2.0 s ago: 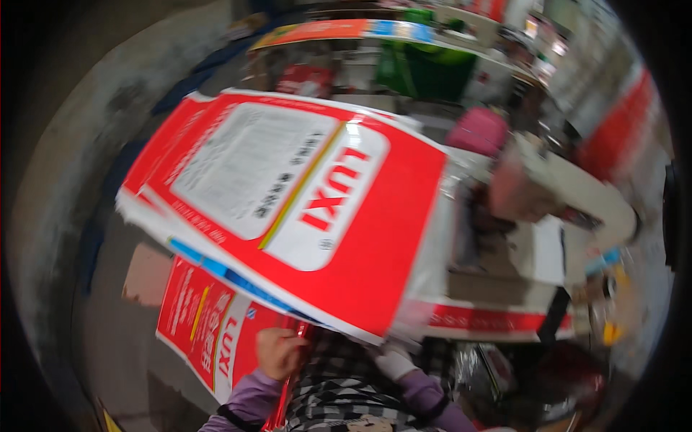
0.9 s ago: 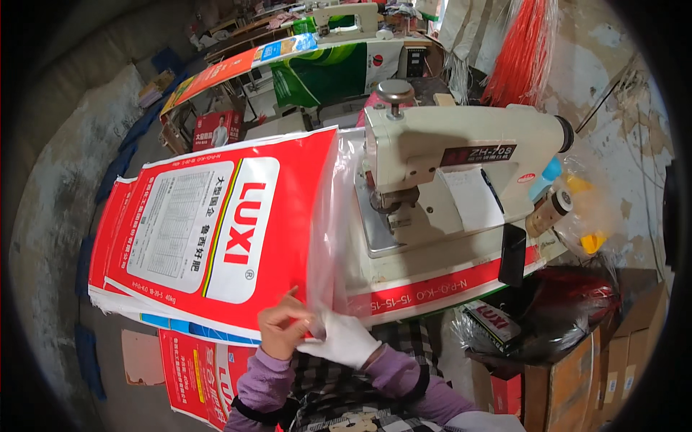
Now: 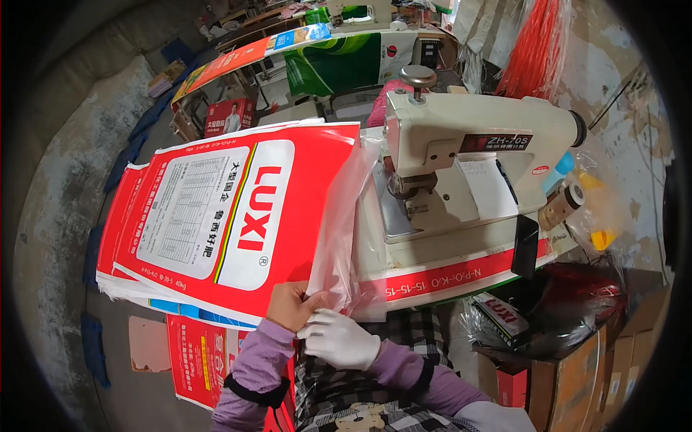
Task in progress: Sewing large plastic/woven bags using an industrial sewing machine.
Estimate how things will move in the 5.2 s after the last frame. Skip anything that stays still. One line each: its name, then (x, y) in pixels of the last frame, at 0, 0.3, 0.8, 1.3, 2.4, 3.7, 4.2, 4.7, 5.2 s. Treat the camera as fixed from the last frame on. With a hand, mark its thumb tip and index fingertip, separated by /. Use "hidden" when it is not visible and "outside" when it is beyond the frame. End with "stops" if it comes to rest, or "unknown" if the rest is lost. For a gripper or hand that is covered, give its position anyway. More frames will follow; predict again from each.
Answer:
red and white LUXI woven bag: (232, 216) (236, 214) (241, 269) (243, 269) (324, 265) (269, 211) (282, 206) (275, 213) (263, 213)
left hand: (323, 292)/(318, 295) (308, 312)/(309, 307) (231, 426)/(245, 416) (223, 413)/(224, 411) (355, 179)/(368, 175) (325, 319)/(328, 315) (384, 323)/(392, 320) (370, 352)/(360, 352) (400, 339)/(403, 329)
right hand: (315, 350)/(313, 345) (301, 317)/(303, 314) (348, 279)/(343, 269) (408, 267)/(410, 256) (438, 347)/(441, 333) (334, 285)/(334, 266) (381, 305)/(378, 284) (371, 299)/(389, 273) (385, 231)/(393, 206)

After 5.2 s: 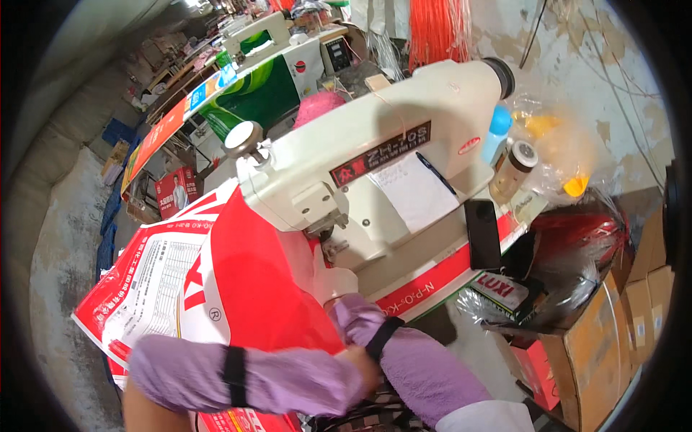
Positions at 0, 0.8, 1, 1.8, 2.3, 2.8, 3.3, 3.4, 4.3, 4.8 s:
red and white LUXI woven bag: (211, 292) (241, 228) (218, 269) (196, 285) (202, 275) (201, 320) (199, 315) (203, 311) (200, 316) (211, 326)
left hand: (333, 394)/(337, 381) (275, 361)/(298, 343) (340, 374)/(347, 360) (112, 321)/(104, 321) (318, 409)/(351, 389) (301, 281)/(295, 263) (320, 266)/(317, 263) (322, 271)/(320, 268) (319, 254)/(318, 253) (332, 279)/(325, 254)
right hand: (322, 273)/(323, 244) (331, 290)/(334, 273) (321, 278)/(324, 284) (304, 379)/(284, 355) (309, 404)/(300, 387) (345, 395)/(353, 395) (339, 406)/(351, 404) (341, 404)/(353, 403) (342, 403)/(356, 401) (343, 405)/(363, 403)

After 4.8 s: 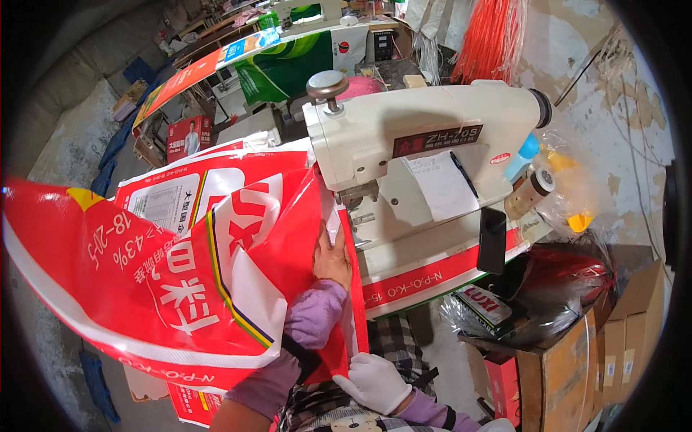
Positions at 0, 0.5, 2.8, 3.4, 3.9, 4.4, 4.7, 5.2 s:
red and white LUXI woven bag: (200, 281) (208, 249) (217, 395) stops
red and white LUXI woven bag: (195, 194) (195, 194) (195, 194) (162, 258) (132, 296) stops
left hand: (342, 253)/(341, 226) (169, 364)/(163, 331) outside (323, 303)/(318, 300) (270, 299)/(266, 291) (245, 330)/(235, 322) (244, 343)/(231, 336) (238, 367)/(222, 362)
right hand: (337, 380)/(355, 381) (358, 325)/(355, 317) (280, 368)/(283, 364) (322, 341)/(316, 335) (280, 308)/(274, 301) (283, 306)/(278, 299) (289, 306)/(284, 299) (292, 305)/(288, 298)

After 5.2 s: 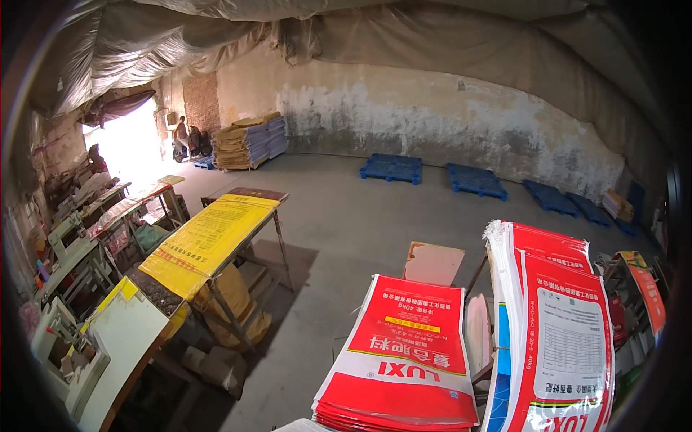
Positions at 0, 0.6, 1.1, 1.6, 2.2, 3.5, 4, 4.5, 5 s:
red and white LUXI woven bag: (564, 346) (564, 346) (564, 346) (564, 346) (571, 388) (538, 406) (537, 401) (543, 408) (545, 391)
left hand: (453, 419)/(463, 404) (106, 251)/(89, 242) (231, 281)/(232, 272) outside outside outside (438, 415)/(446, 414) (442, 407)/(445, 397) (495, 339)/(500, 340)

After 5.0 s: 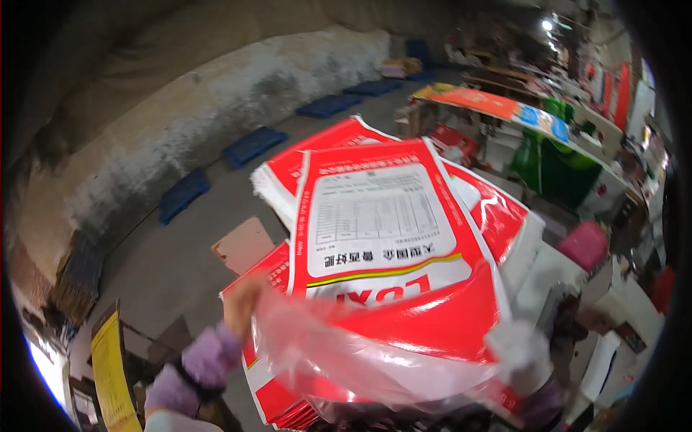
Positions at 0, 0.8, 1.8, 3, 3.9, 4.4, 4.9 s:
red and white LUXI woven bag: (384, 265) (466, 304) (492, 266) (459, 274) (462, 249) (470, 263) (498, 261)
left hand: (257, 285)/(265, 279) (534, 307)/(536, 308) (505, 349)/(510, 339) (447, 413)/(444, 407) (501, 389)/(504, 386) (470, 431)/(467, 428) (480, 384)/(482, 372)
right hand: (485, 362)/(484, 343) outside (484, 409)/(493, 398) (492, 374)/(498, 367) (510, 356)/(526, 346) (505, 395)/(506, 392) (510, 373)/(518, 365)

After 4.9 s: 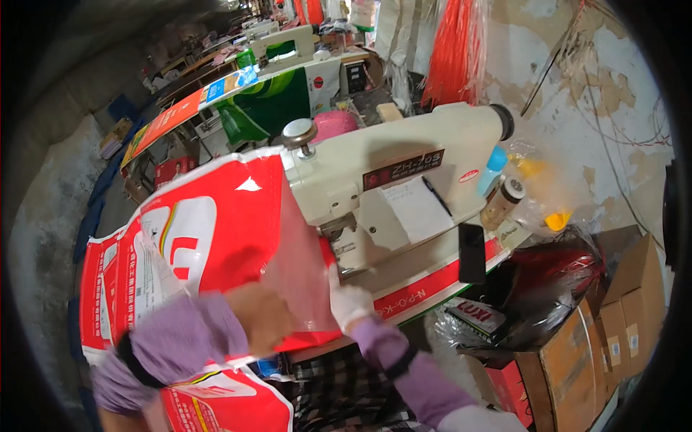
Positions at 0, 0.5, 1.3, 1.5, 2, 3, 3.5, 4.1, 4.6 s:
red and white LUXI woven bag: (222, 248) (207, 251) (137, 286) (168, 314) (181, 326) (218, 322) (187, 257) (181, 288) (158, 334)
left hand: (286, 354)/(279, 343) (136, 230)/(131, 203) (211, 307)/(203, 281) (312, 272)/(311, 247) (317, 251)/(317, 234) (330, 355)/(338, 332) (167, 335)/(164, 323) (239, 345)/(243, 336) outside
right hand: (337, 297)/(338, 282) (319, 276)/(320, 263) (363, 328)/(360, 315) (354, 335)/(349, 323) (343, 347)/(343, 341) (340, 355)/(348, 361) (278, 341)/(281, 331) (268, 375)/(267, 374) (274, 315)/(264, 299)

